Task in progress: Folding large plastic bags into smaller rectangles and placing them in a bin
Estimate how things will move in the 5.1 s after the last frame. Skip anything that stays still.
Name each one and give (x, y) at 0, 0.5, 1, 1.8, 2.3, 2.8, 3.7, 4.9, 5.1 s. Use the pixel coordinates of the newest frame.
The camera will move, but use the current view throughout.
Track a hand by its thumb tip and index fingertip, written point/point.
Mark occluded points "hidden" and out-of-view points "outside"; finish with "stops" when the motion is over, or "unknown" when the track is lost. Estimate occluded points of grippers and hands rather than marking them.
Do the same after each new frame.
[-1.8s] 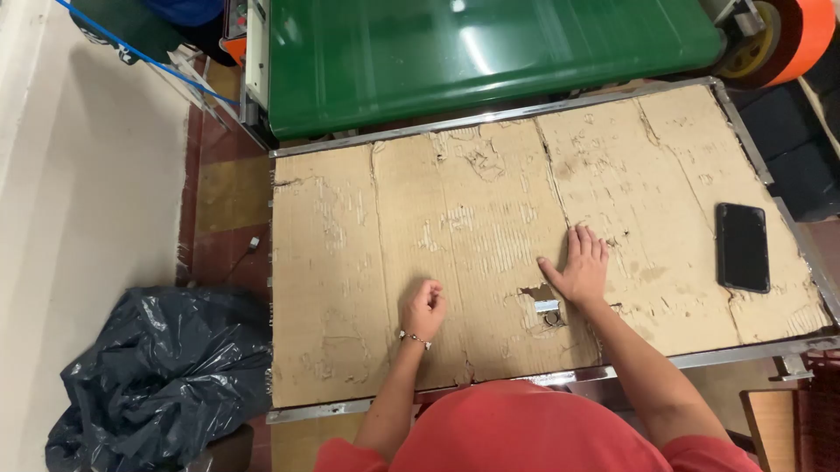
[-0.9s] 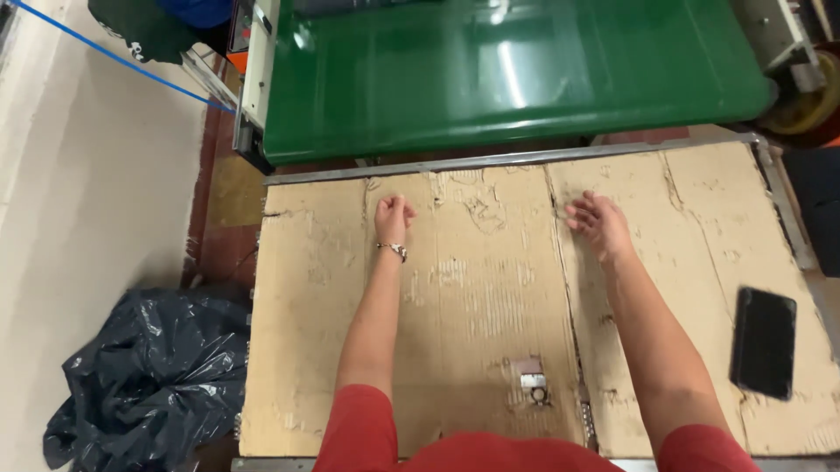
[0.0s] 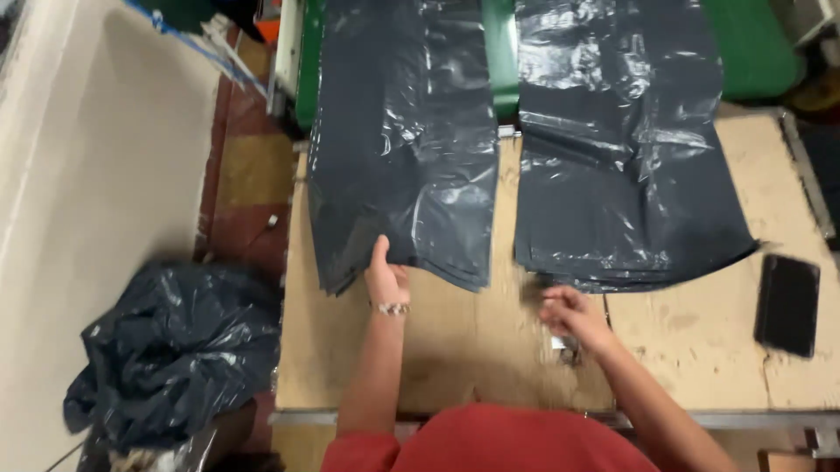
stack of black plastic bags: (404, 144) (339, 401) (377, 273) (381, 254) (392, 238) (392, 296) (402, 326) (384, 327) (385, 328)
stack of black plastic bags: (623, 144) (623, 144) (623, 144) (623, 144) (623, 144) (623, 144) (623, 144) (623, 144) (631, 238)
left hand: (386, 240)/(393, 260) (338, 452)/(327, 448) (331, 324)/(313, 334) (366, 316)/(343, 308) (441, 277)/(428, 248) (296, 246)/(341, 251) (391, 304)/(367, 277) (331, 313)/(318, 302) (433, 273)/(434, 274)
right hand: (546, 303)/(546, 293) (503, 423)/(510, 404) (499, 270)/(514, 261) (511, 258)/(529, 246) (458, 177)/(479, 152) (493, 276)/(494, 261) (437, 296)/(440, 262) (586, 323)/(586, 319) (689, 260)/(706, 249)

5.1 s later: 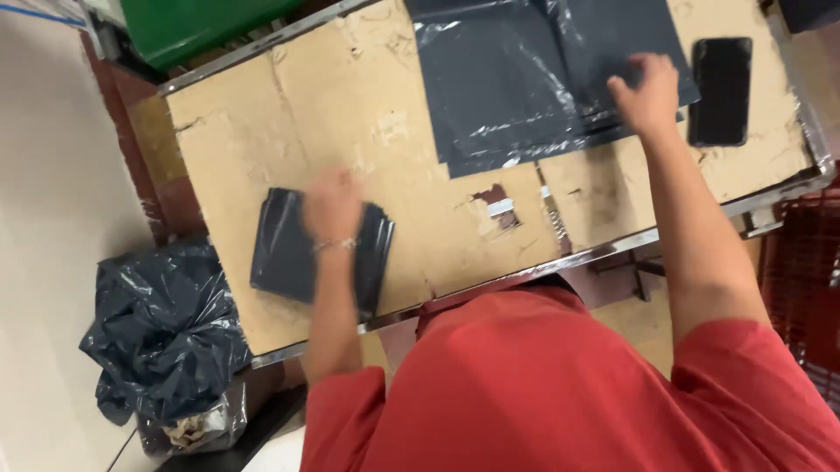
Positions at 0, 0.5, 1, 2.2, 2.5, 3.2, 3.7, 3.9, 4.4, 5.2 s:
stack of black plastic bags: (549, 72) (530, 54) (531, 38) (581, 233) (541, 124) (491, 100) (496, 100) (495, 92) (527, 157) (533, 165)
left hand: (347, 180)/(349, 182) (442, 127)/(442, 136) (483, 138)/(473, 119) (507, 445)/(509, 442) (381, 102)/(402, 72) (383, 94)/(375, 107) (503, 114)/(491, 94) (480, 107)/(492, 94) (399, 141)/(414, 148) (555, 240)/(546, 239)
right hand: (614, 77)/(630, 58) (624, 42)/(673, 18) (619, 80)/(661, 56) outside (712, 40)/(755, 14) outside outside outside (640, 143)/(626, 141) (536, 261)/(541, 251)

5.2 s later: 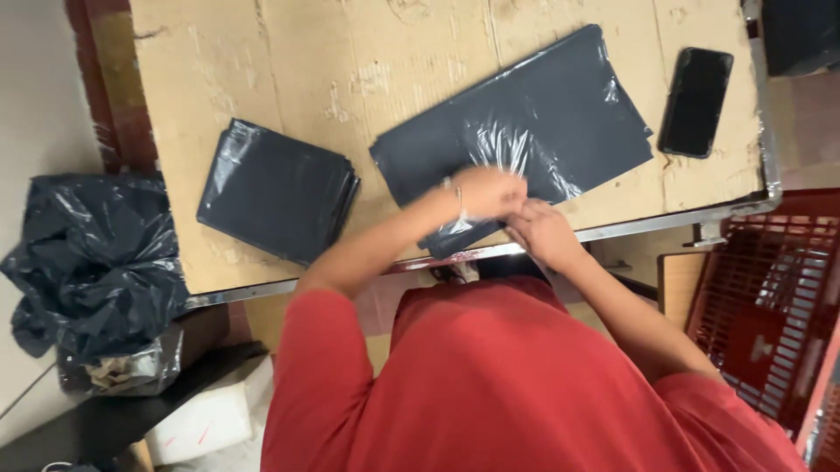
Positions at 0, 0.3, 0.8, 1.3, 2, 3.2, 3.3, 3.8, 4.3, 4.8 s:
stack of black plastic bags: (514, 138) (510, 137) (535, 145) (563, 145) (565, 162) (247, 187) (250, 189) (294, 215) (683, 334) (784, 436)
left hand: (523, 210)/(515, 210) (490, 240)/(481, 237) (527, 246)/(513, 240) (500, 144)/(489, 147) (527, 154)/(518, 146) (252, 191)/(207, 163) (251, 189)/(204, 161) (273, 178)/(257, 158) (621, 351)/(622, 333) (666, 286)/(683, 265)
right hand: (501, 234)/(508, 225) (490, 225)/(484, 205) (514, 250)/(503, 219) (588, 201)/(582, 214) (582, 203)/(596, 190) (284, 280)/(250, 254) (289, 281)/(247, 251) (304, 234)/(326, 164) (717, 346)/(726, 340) (783, 451)/(777, 449)

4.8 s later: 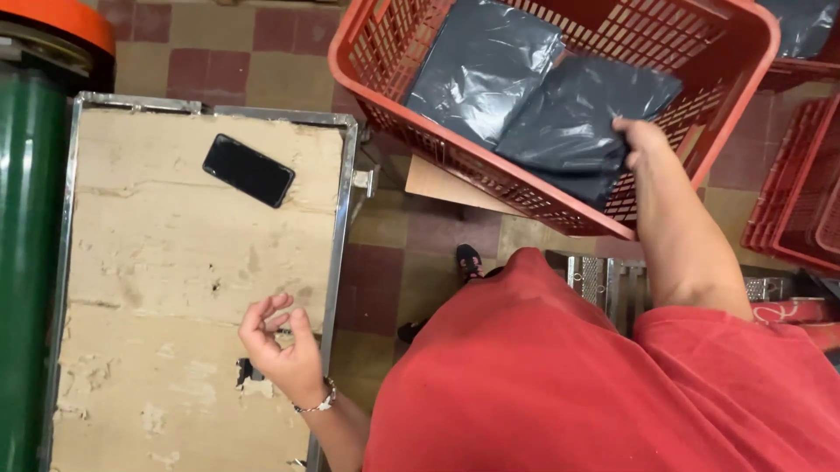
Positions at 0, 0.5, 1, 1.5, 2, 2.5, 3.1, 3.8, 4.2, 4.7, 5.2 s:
stack of black plastic bags: (584, 125) (590, 135) (542, 144) hidden hidden hidden hidden hidden hidden hidden hidden
left hand: (291, 312)/(267, 304) (268, 331)/(245, 325) (213, 431)/(195, 424) outside (111, 461)/(119, 456) outside outside outside outside outside outside
right hand: (608, 120)/(610, 121) (606, 142)/(622, 136) (491, 88)/(509, 82) (197, 371)/(187, 362) (111, 318)/(123, 313) (8, 278)/(50, 279) (200, 457)/(150, 427) (141, 425)/(149, 407) (212, 408)/(216, 393) (116, 430)/(107, 402) (65, 444)/(60, 429)

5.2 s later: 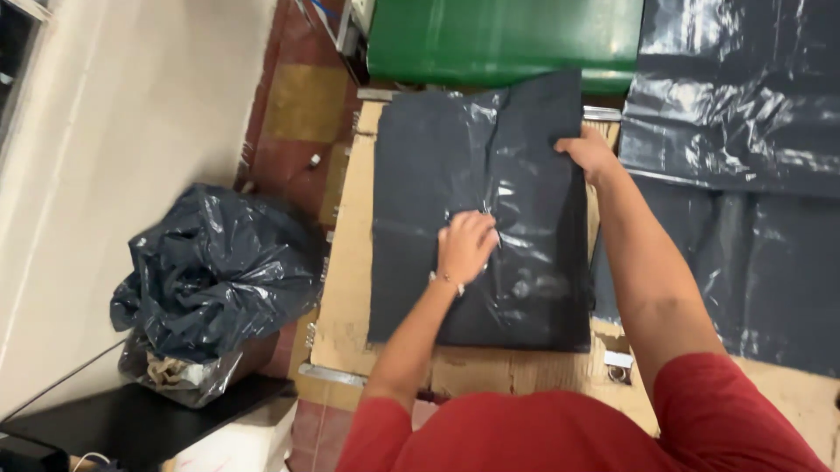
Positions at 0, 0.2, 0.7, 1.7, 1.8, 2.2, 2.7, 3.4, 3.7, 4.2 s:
stack of black plastic bags: (480, 216) (485, 219) (476, 286) (482, 299) (485, 297) (506, 348) (473, 302) (456, 294) stops
stack of black plastic bags: (735, 184) (735, 184) (735, 184) (735, 184) (735, 184) (735, 184) (735, 184) (686, 210) (701, 204) (753, 249)
left hand: (493, 234)/(492, 222) (417, 187)/(454, 196) (349, 252)/(363, 243) (401, 344)/(399, 334) (404, 344)/(404, 343) (465, 313)/(470, 322) (422, 274)/(408, 260) (681, 317)/(680, 315) (703, 356)/(708, 309) (629, 345)/(645, 339)
right hand: (550, 149)/(555, 135) (559, 179)/(565, 166) (581, 310)/(570, 291) (552, 348)/(545, 335) (499, 356)/(488, 335) (501, 406)/(488, 391) (653, 349)/(653, 346) (782, 293)/(831, 303) (807, 298)/(822, 314) outside

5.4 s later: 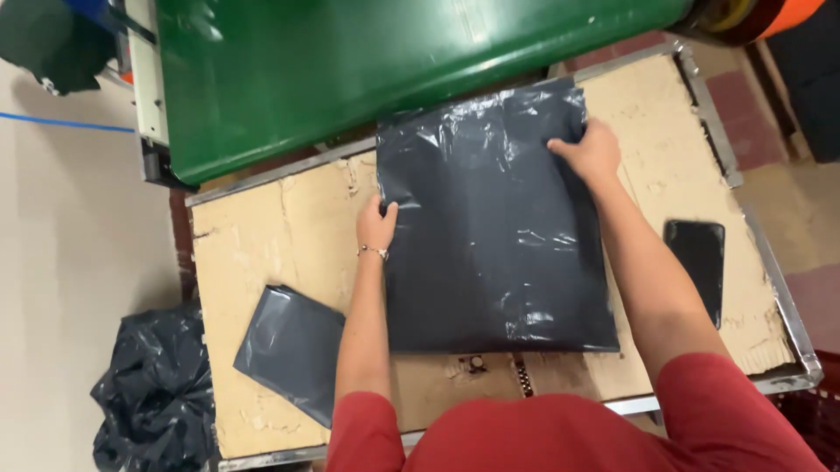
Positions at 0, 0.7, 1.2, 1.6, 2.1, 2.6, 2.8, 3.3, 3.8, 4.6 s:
stack of black plastic bags: (496, 223) (495, 218) (497, 214) (491, 274) (492, 280) (517, 301) (531, 329) (567, 300) (492, 367) (330, 329)
left hand: (396, 204)/(386, 203) (515, 247)/(507, 219) (482, 222)/(490, 214) (361, 208)/(418, 216) (395, 272)/(382, 253) (500, 393)/(496, 383) (504, 306)/(514, 316) (519, 273)/(500, 262) (412, 407)/(388, 390) (262, 319)/(249, 311)
right hand: (548, 145)/(583, 131) (555, 138)/(602, 114) (551, 124)/(566, 121) (577, 235)/(591, 231) (609, 341)/(583, 311) (491, 389)/(482, 356) (531, 417)/(519, 391) (593, 351)/(582, 347) (514, 356)/(518, 336) (331, 391)/(337, 361)

